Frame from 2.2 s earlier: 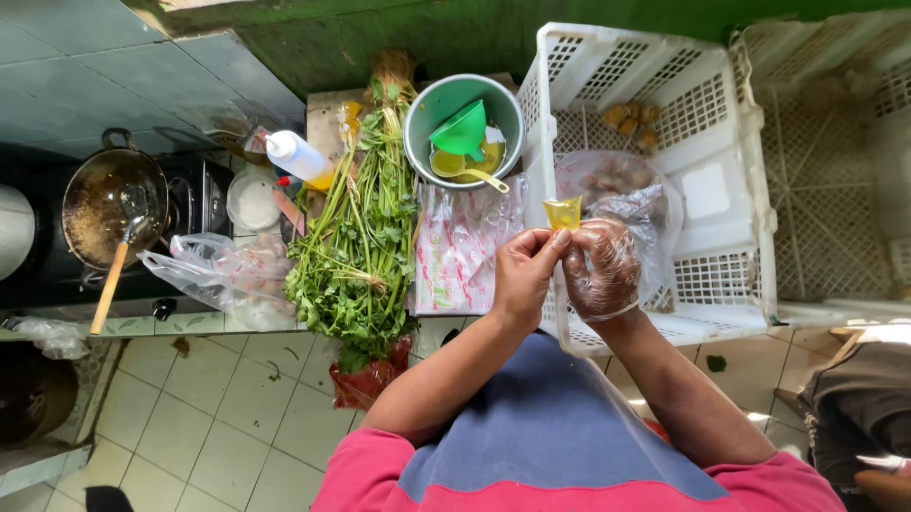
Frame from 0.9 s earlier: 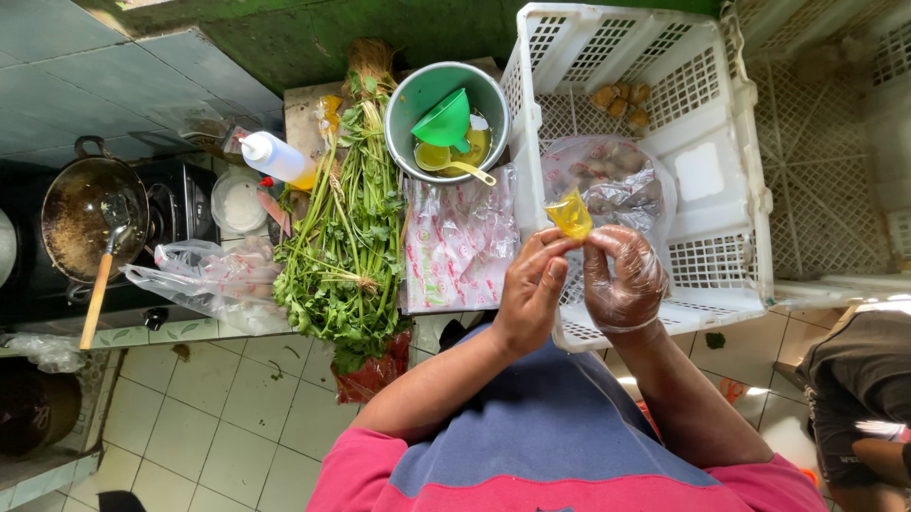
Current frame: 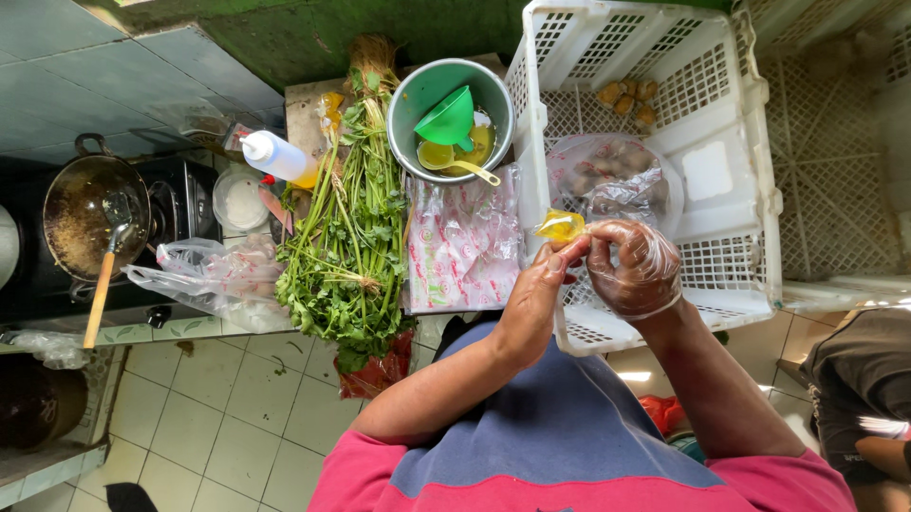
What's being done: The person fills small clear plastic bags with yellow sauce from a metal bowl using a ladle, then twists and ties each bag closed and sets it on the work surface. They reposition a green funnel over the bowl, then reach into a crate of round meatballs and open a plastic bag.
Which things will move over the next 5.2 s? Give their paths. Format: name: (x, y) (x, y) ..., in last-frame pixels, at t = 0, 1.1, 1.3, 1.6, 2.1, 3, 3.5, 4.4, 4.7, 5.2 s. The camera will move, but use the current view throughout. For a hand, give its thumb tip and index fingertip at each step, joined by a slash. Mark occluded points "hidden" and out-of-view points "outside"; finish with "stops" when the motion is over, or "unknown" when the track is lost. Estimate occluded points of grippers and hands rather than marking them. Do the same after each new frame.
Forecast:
small clear bag of yellow sauce: (561, 226) (586, 241) (569, 244) (579, 239) (571, 256) (546, 232) (536, 240) (539, 272) (548, 278) (561, 275)
left hand: (560, 263)/(591, 241) (588, 250)/(587, 232) (582, 240)/(580, 233) (578, 240)/(580, 234) (578, 240)/(582, 246) (553, 230)/(560, 221) (543, 244)/(550, 225) (544, 273)/(555, 266) (558, 278)/(561, 273) (566, 277)/(571, 273)
right hand: (594, 233)/(600, 231) (599, 243)/(605, 235) (588, 241)/(598, 228) (590, 232)/(607, 222) (589, 238)/(601, 224) (549, 232)/(551, 228) (538, 242)/(540, 239) (541, 270)/(547, 268) (562, 272)/(563, 269) (566, 271)/(572, 270)

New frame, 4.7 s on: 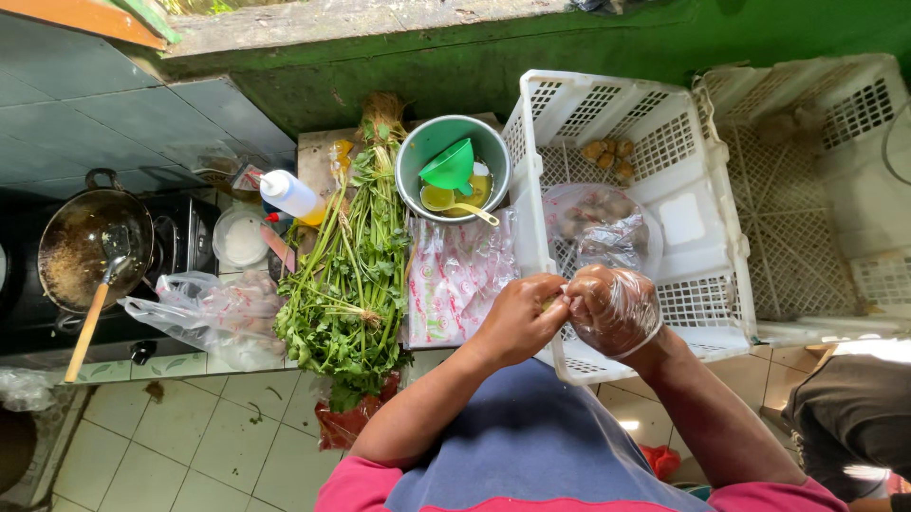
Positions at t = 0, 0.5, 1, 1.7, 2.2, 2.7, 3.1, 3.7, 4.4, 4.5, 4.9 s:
small clear bag of yellow sauce: (555, 300) (569, 297) (544, 286) (386, 364) (351, 396) (356, 389) (401, 376) (515, 378) (537, 328) (526, 323) (453, 315)
left hand: (565, 301)/(567, 296) (573, 299)/(578, 296) (547, 297)/(542, 295) (384, 367)/(385, 364) (321, 410)/(319, 394) (336, 393)/(335, 384) (388, 384)/(391, 367) (517, 373)/(520, 365) (548, 322)/(548, 312) (535, 320)/(532, 311) (452, 321)/(452, 311)
right hand: (571, 293)/(573, 288) (574, 293)/(582, 290) (557, 288)/(544, 264) (391, 362)/(390, 358) (378, 389)/(379, 400) (386, 386)/(382, 399) (429, 377)/(421, 379) (535, 383)/(530, 387) (575, 322)/(565, 323) (566, 312)/(550, 300) (475, 327)/(455, 301)

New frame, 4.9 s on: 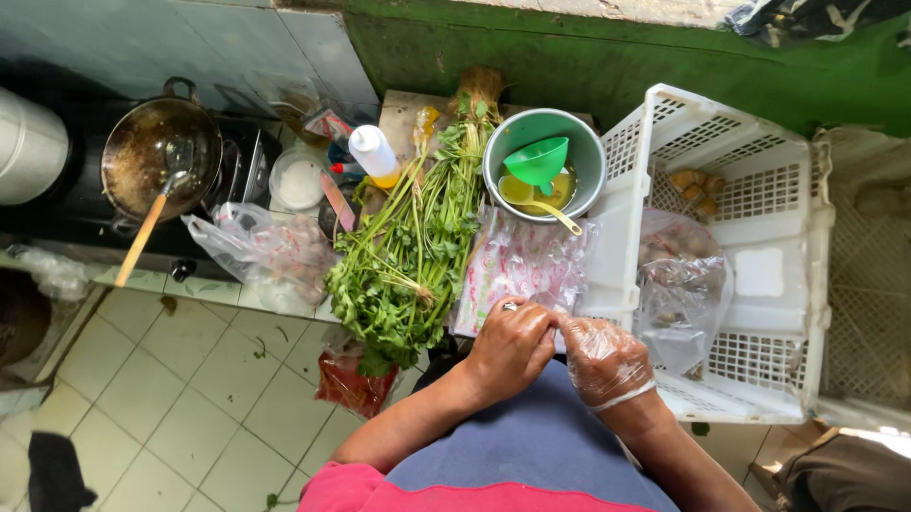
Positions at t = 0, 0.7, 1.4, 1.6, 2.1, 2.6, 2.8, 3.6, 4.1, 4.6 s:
small clear bag of yellow sauce: (552, 329) (502, 337) (537, 336) (542, 337) (547, 336) (558, 318) (494, 247) hidden hidden (415, 116)
left hand: (552, 335)/(553, 324) (468, 317)/(475, 303) (535, 310)/(538, 294) (549, 309)/(551, 296) (542, 313)/(547, 303) (549, 291)/(548, 277) (496, 220)/(496, 212) (416, 50)/(419, 46) (440, 61)/(434, 47) (540, 258)/(538, 247)
right hand: (573, 347)/(559, 314) (490, 334)/(488, 339) (544, 321)/(546, 332) (556, 322)/(556, 332) (564, 329)/(558, 336) (563, 300)/(556, 307) (629, 307)/(626, 287) (727, 336)/(736, 339) (729, 320)/(742, 322) (725, 327)/(741, 326)

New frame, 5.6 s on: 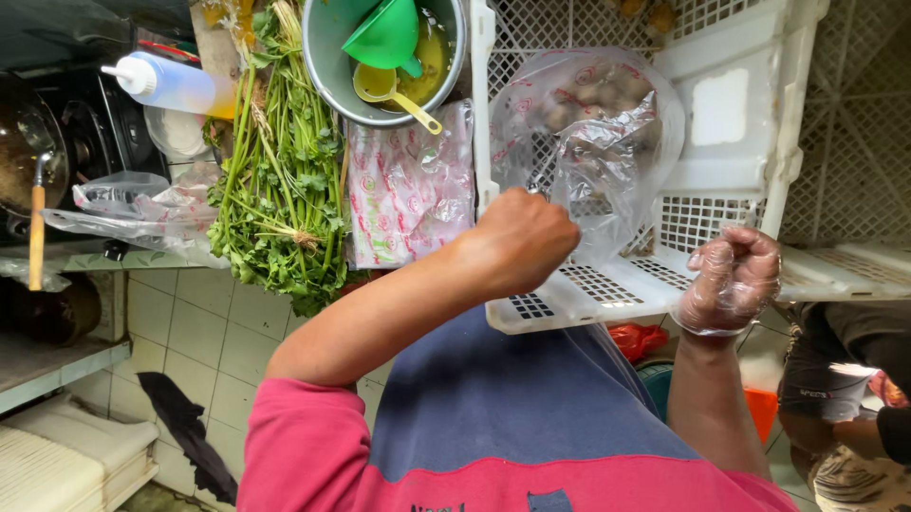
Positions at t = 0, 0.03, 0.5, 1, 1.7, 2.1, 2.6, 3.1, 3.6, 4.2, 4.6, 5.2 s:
small empty clear plastic bag: hidden hidden hidden (559, 203) (424, 264) (467, 262) (586, 263) (621, 254) (617, 259) (617, 265) (619, 263) (602, 254)
left hand: (540, 253)/(548, 247) (542, 261)/(548, 254) (549, 266)/(545, 257) (551, 232)/(525, 239) (416, 241)/(425, 233) (407, 289)/(406, 246) (469, 193)/(427, 106) outside outside outside outside (582, 296)/(587, 274)
right hand: (718, 245)/(726, 238) (718, 244)/(727, 237) (721, 246)/(730, 235) (638, 254)/(669, 233) (434, 235)/(436, 234) (497, 247)/(493, 235) (613, 258)/(609, 252) (647, 255)/(647, 240) (649, 259)/(646, 246) (652, 263)/(647, 252) (644, 263)/(639, 253) (643, 216)/(626, 209)

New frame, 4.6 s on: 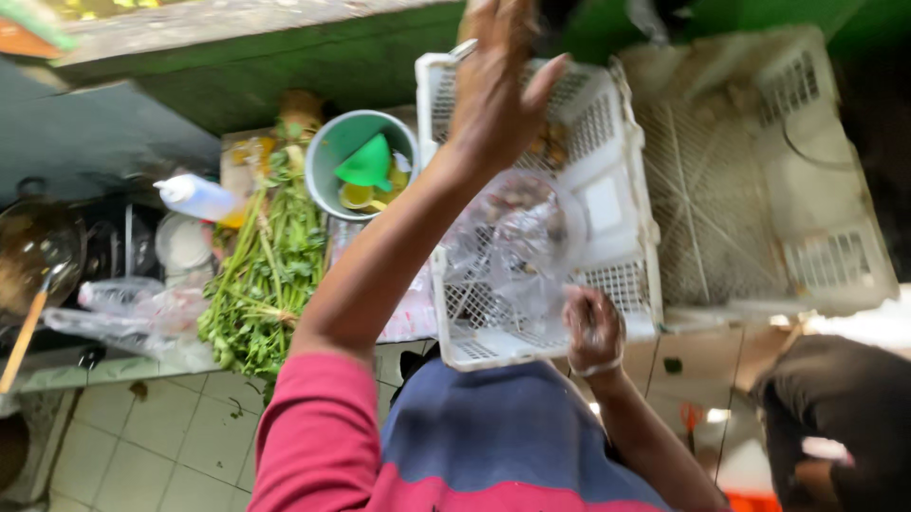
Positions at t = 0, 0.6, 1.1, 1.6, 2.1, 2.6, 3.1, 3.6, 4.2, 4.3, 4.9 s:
small empty clear plastic bag: (555, 300) (536, 284) (521, 286) (538, 294) (515, 302) (521, 306) (545, 295) (539, 283) (536, 286) (537, 286) (321, 307)
black and white patterned cloth: (598, 14) (598, 14) (598, 14) (598, 14) (598, 14) (598, 14) (598, 14) outside outside outside hidden
left hand: (552, 65)/outside (527, 322)/(530, 308) (518, 304)/(479, 321) (505, 315)/(466, 335) (486, 329)/(462, 346) (507, 322)/(489, 331) outside outside outside outside (287, 341)/(339, 302)
right hand: (574, 297)/(569, 291) (558, 249)/(546, 246) (546, 274)/(542, 256) (568, 292)/(573, 268) (543, 298)/(553, 263) (514, 337)/(514, 327) (563, 297)/(558, 302) (566, 287)/(564, 286) (568, 284)/(564, 285) (570, 282)/(565, 284) (361, 330)/(355, 327)

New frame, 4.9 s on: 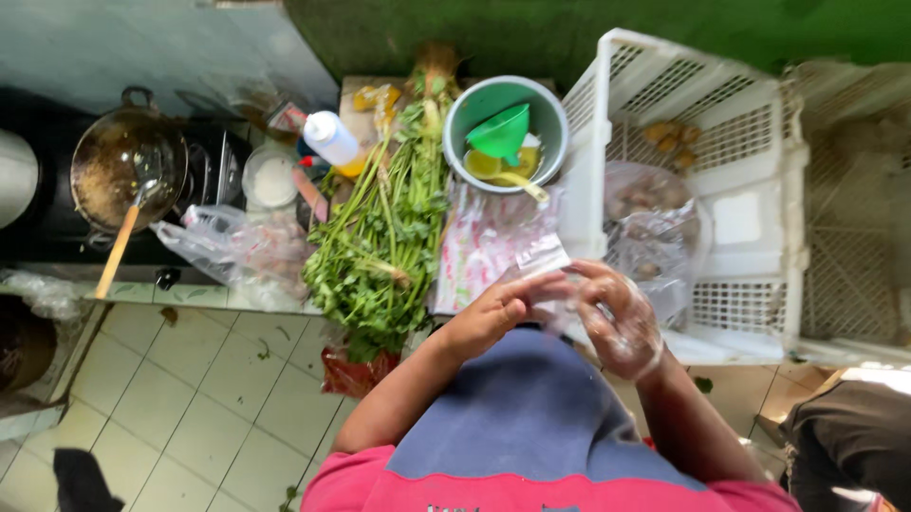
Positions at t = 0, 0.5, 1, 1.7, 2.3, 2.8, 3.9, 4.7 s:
small empty clear plastic bag: (548, 277) (418, 313) (429, 316) (463, 283) (471, 281) (484, 298) (502, 277) outside
left hand: (520, 306)/(558, 275) (398, 293)/(414, 277) (426, 329)/(416, 264) (418, 258)/(422, 252) (407, 246)/(417, 235) (456, 271)/(470, 246) (471, 238)/(476, 228) outside
right hand: (590, 307)/(587, 303) (434, 324)/(436, 325) (445, 317)/(446, 309) (505, 296)/(504, 290) (498, 294)/(498, 291) (507, 287)/(507, 287) (547, 296)/(549, 293) outside

